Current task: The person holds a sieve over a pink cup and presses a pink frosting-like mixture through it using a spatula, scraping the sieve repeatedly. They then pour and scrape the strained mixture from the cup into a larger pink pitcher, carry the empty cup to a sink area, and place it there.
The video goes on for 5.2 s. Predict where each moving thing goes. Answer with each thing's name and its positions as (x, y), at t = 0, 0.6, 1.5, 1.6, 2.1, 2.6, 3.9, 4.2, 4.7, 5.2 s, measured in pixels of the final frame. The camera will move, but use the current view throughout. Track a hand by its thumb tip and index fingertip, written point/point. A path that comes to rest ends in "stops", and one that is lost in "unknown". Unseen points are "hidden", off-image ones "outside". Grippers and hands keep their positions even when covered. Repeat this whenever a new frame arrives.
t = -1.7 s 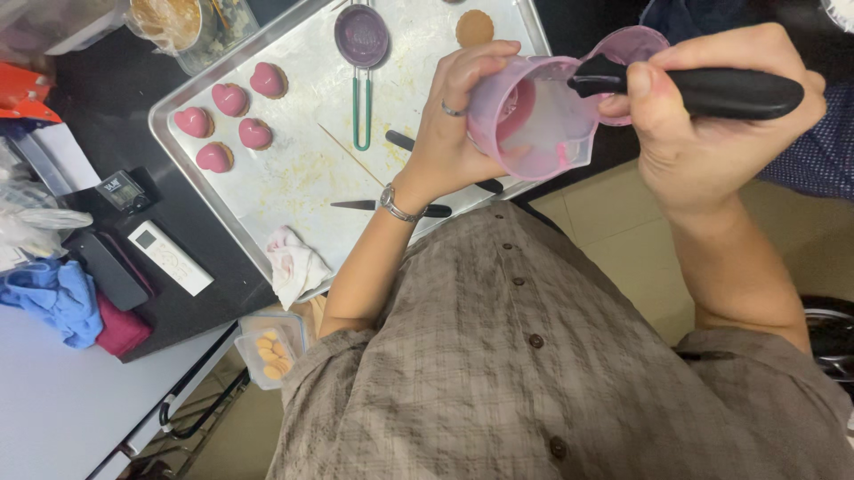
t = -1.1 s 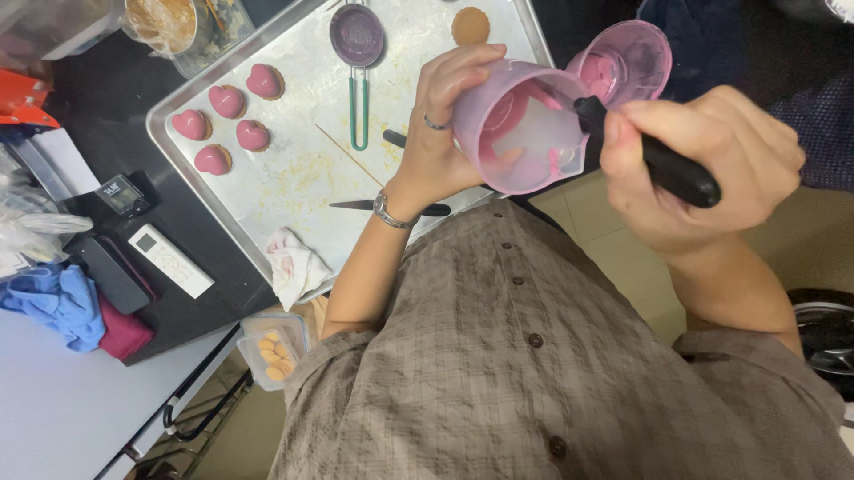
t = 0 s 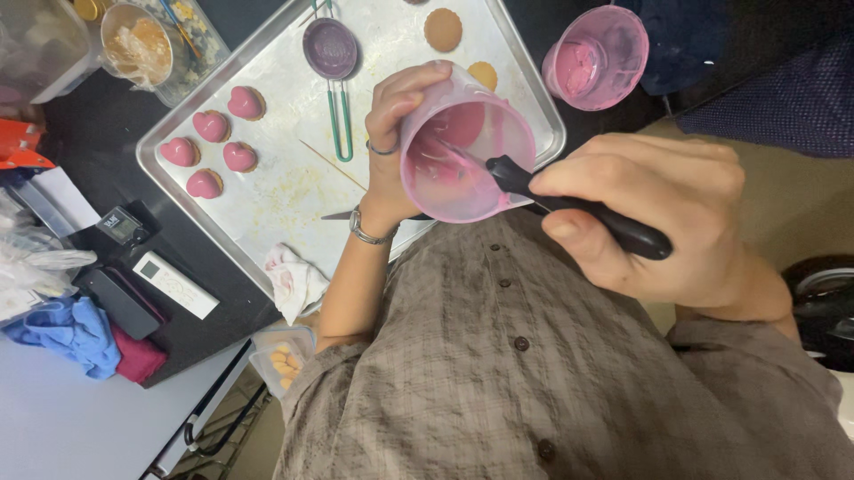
pink plastic pitcher: (464, 149) (457, 150) (443, 181) (450, 183) (451, 175) (441, 179) (419, 139) (440, 140) (449, 155) (399, 119)
long black-handled spatula with pink coating: (527, 184) (599, 141) (768, 134) (754, 134) (687, 116) (634, 154) (713, 171) (747, 116) (682, 81) (678, 44)
left hand: (493, 169)/(419, 96) (480, 210)/(446, 85) (463, 210)/(450, 103) (465, 208)/(456, 106) (483, 198)/(452, 98) (492, 200)/(427, 104) (455, 179)/(407, 78) (464, 181)/(427, 84) (483, 178)/(439, 108) (443, 141)/(385, 92)
right hand: (540, 207)/(555, 177) (658, 177)/(656, 156) (830, 173)/(832, 143) (828, 169)/(832, 138) (786, 115)/(824, 39) (728, 208)/(738, 170) (807, 216)/(795, 207) (821, 173)/(817, 148) outside/(800, 78) (805, 67)/(761, 67)

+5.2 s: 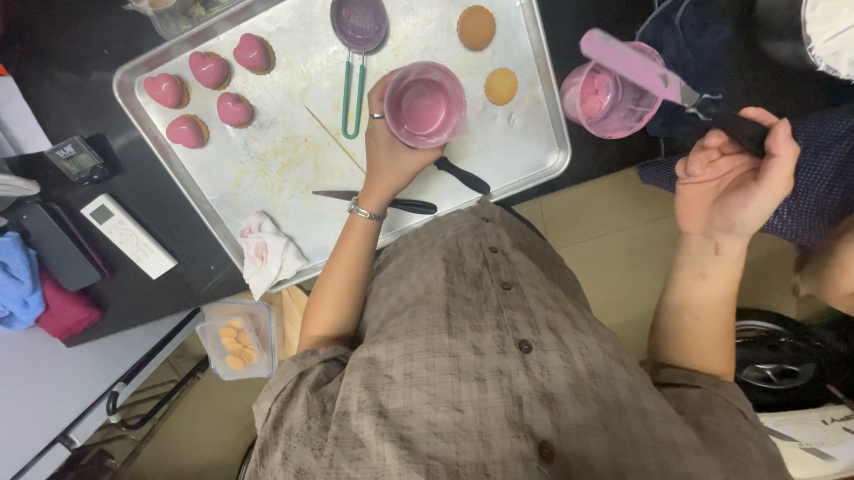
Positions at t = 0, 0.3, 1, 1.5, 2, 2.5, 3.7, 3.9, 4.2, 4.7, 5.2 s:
pink plastic pitcher: (424, 105) (411, 80) (414, 71) stops
long black-handled spatula with pink coating: (681, 93) (697, 87) (679, 103) (652, 138) (644, 135) (700, 101) outside stops
pink plastic cup: (612, 95) (612, 95) (612, 95) (612, 95) (616, 90) (621, 120) (394, 229) (372, 252) (348, 280) (304, 351) (291, 426)
left hand: (450, 138)/(402, 76) (443, 106)/(385, 50) (439, 140)/(430, 128) (565, 109)/(557, 113) (570, 100)/(559, 101) (569, 107)/(566, 113) (378, 256)/(379, 252) (362, 273)/(364, 261) (349, 292)/(342, 260) (330, 337)/(328, 341) (336, 393)/(339, 399)
right hand: (785, 138)/(749, 130) (745, 160)/(727, 140) (651, 151)/(644, 140) (634, 177)/(631, 164) (652, 175)/(638, 163) (687, 150)/(679, 135) outside outside (656, 54)/(706, 47) (596, 130)/(611, 120) (283, 331)/(284, 332)

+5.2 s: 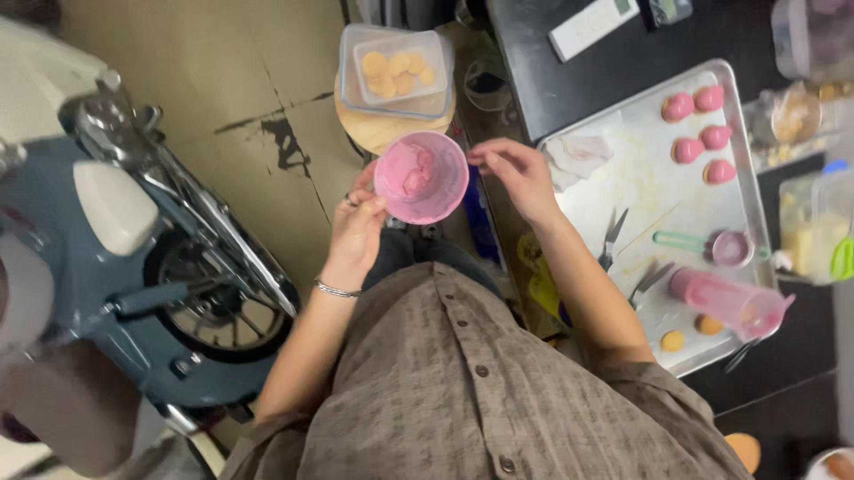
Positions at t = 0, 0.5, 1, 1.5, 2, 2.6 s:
pink plastic cup: (422, 177) (257, 154) (65, 69) outside outside outside
left hand: (379, 201)/(373, 204) (228, 172)/(225, 181) outside/(14, 67) outside outside outside
right hand: (486, 158)/(474, 154) (244, 112)/(241, 111) (66, 25)/(73, 19) outside outside outside

